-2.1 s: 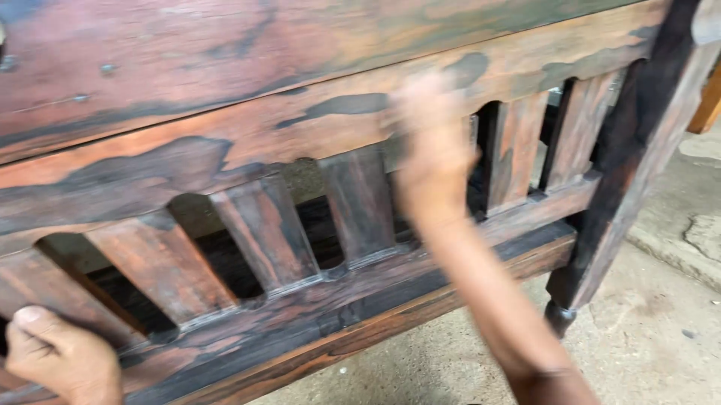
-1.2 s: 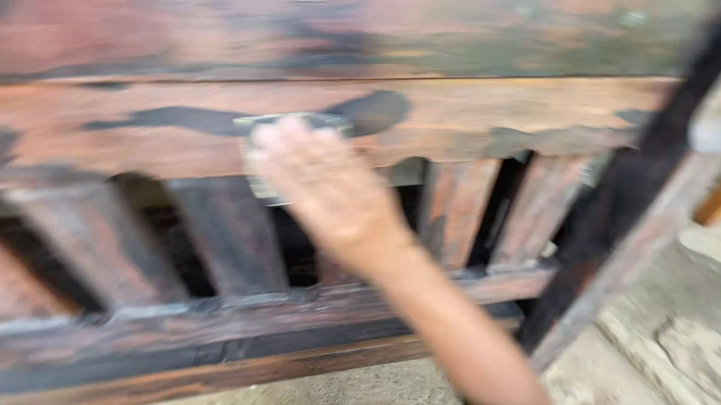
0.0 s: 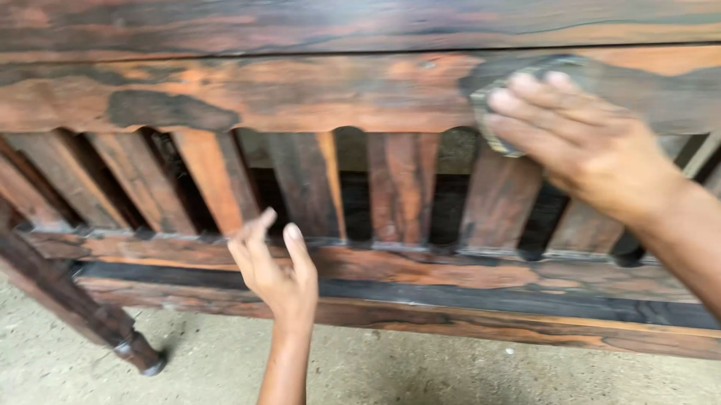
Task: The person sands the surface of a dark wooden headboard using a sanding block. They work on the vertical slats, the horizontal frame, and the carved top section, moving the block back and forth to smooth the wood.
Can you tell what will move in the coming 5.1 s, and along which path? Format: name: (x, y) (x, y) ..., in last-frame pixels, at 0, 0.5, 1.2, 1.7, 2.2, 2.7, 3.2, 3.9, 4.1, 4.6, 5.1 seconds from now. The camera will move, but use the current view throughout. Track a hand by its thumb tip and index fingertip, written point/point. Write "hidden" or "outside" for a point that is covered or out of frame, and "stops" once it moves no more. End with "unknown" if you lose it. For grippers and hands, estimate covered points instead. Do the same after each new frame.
dark gray sanding pad: (530, 104) (328, 112) (305, 94) (184, 111) (313, 144) (275, 125) (322, 130) (277, 145) (169, 124) (207, 126) (220, 129)
left hand: (301, 227)/(284, 212) (224, 186)/(185, 168) (230, 185)/(225, 189) (231, 185)/(224, 190) (231, 184)/(226, 185) (231, 184)/(226, 186) (231, 182)/(228, 186) (230, 181)/(223, 188) (233, 183)/(223, 191) (260, 194)/(221, 192) (258, 193)/(222, 192)
right hand: (527, 136)/(483, 116) (356, 141)/(297, 119) (332, 121)/(279, 101) (234, 149)/(185, 133) (331, 178)/(267, 172) (325, 161)/(268, 147) (350, 166)/(296, 147) (305, 172)/(252, 155) (207, 166)/(166, 146) (241, 164)/(199, 144) (246, 164)/(200, 146)

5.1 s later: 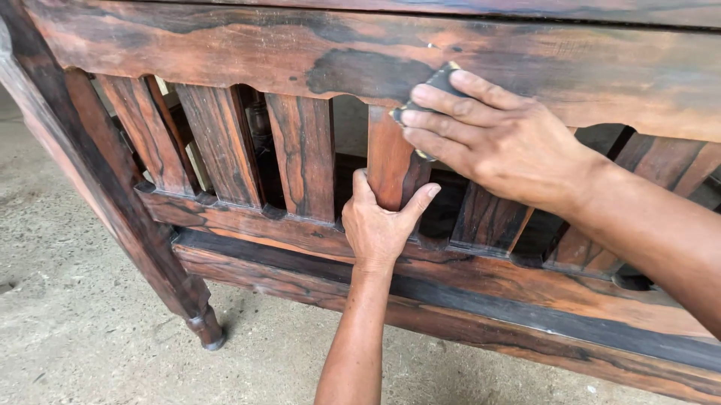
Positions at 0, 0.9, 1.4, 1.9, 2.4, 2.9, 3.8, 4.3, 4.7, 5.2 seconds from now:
dark gray sanding pad: (437, 108) (711, 161) (716, 144) (640, 126) (684, 134) outside (537, 271) (478, 208) (440, 246) (491, 222)
left hand: (437, 185)/(383, 178) (429, 184)/(386, 174) (427, 183)/(388, 171) (419, 183)/(384, 171) (407, 181)/(377, 170) (395, 178)/(372, 169) (387, 199)/(364, 188) (375, 230)/(358, 186) (248, 199)/(230, 184) (266, 177)/(240, 160)
right hand: (454, 152)/(406, 125) (700, 197)/(643, 172) (711, 183)/(658, 154) (668, 179)/(616, 147) (707, 176)/(665, 149) outside/(714, 238) (553, 286)/(522, 263) (470, 228)/(448, 201) (449, 259)/(433, 229) (481, 240)/(469, 216)

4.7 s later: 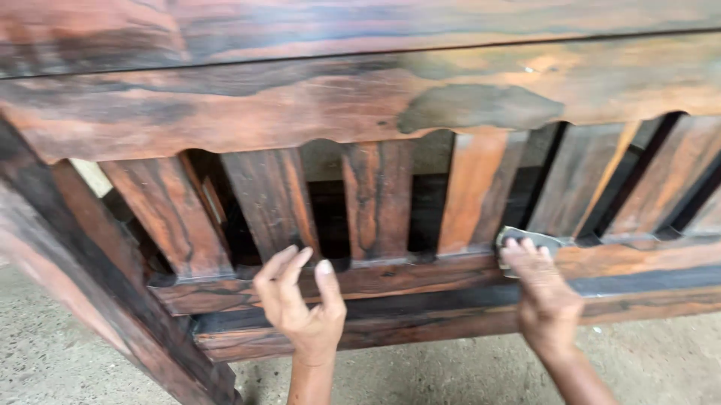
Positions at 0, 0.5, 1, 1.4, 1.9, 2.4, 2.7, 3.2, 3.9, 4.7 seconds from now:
dark gray sanding pad: (526, 250) (572, 215) (559, 215) (562, 169) (571, 162) (555, 166) (540, 236) (535, 239) (478, 251) (474, 179)
left hand: (328, 259)/(311, 248) (343, 230)/(316, 220) (354, 235)/(335, 221) (348, 220)/(328, 217) (351, 217)/(328, 216) (357, 211)/(330, 213) (361, 209)/(333, 210) (364, 211)/(334, 209) (364, 210)/(337, 206) (369, 219)/(345, 209)
right hand: (536, 259)/(517, 236) (563, 234)/(551, 215) (557, 234)/(544, 213) (554, 195)/(539, 173) (566, 185)/(550, 163) (546, 189)/(533, 168) (539, 243)/(520, 227) (533, 247)/(516, 232) (489, 273)/(468, 251) (466, 210)/(449, 188)

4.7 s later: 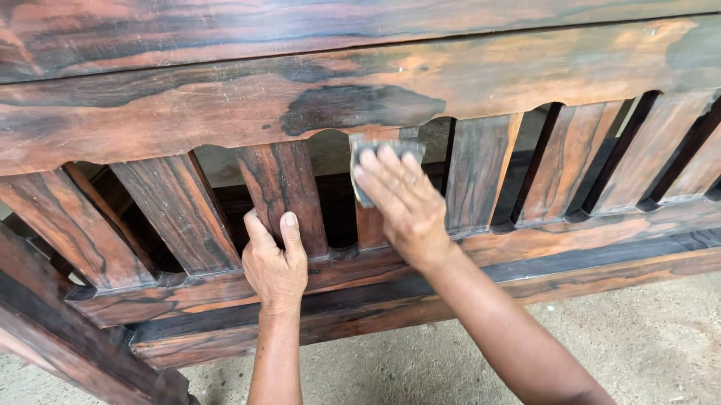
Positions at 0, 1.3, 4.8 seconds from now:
dark gray sanding pad: (385, 168) (367, 163) (299, 183)
left hand: (289, 213)/(269, 205) (391, 178)/(384, 153) (323, 198)/(325, 170)
right hand: (382, 198)/(360, 178) (619, 163)/(623, 148) (569, 179)/(548, 174)

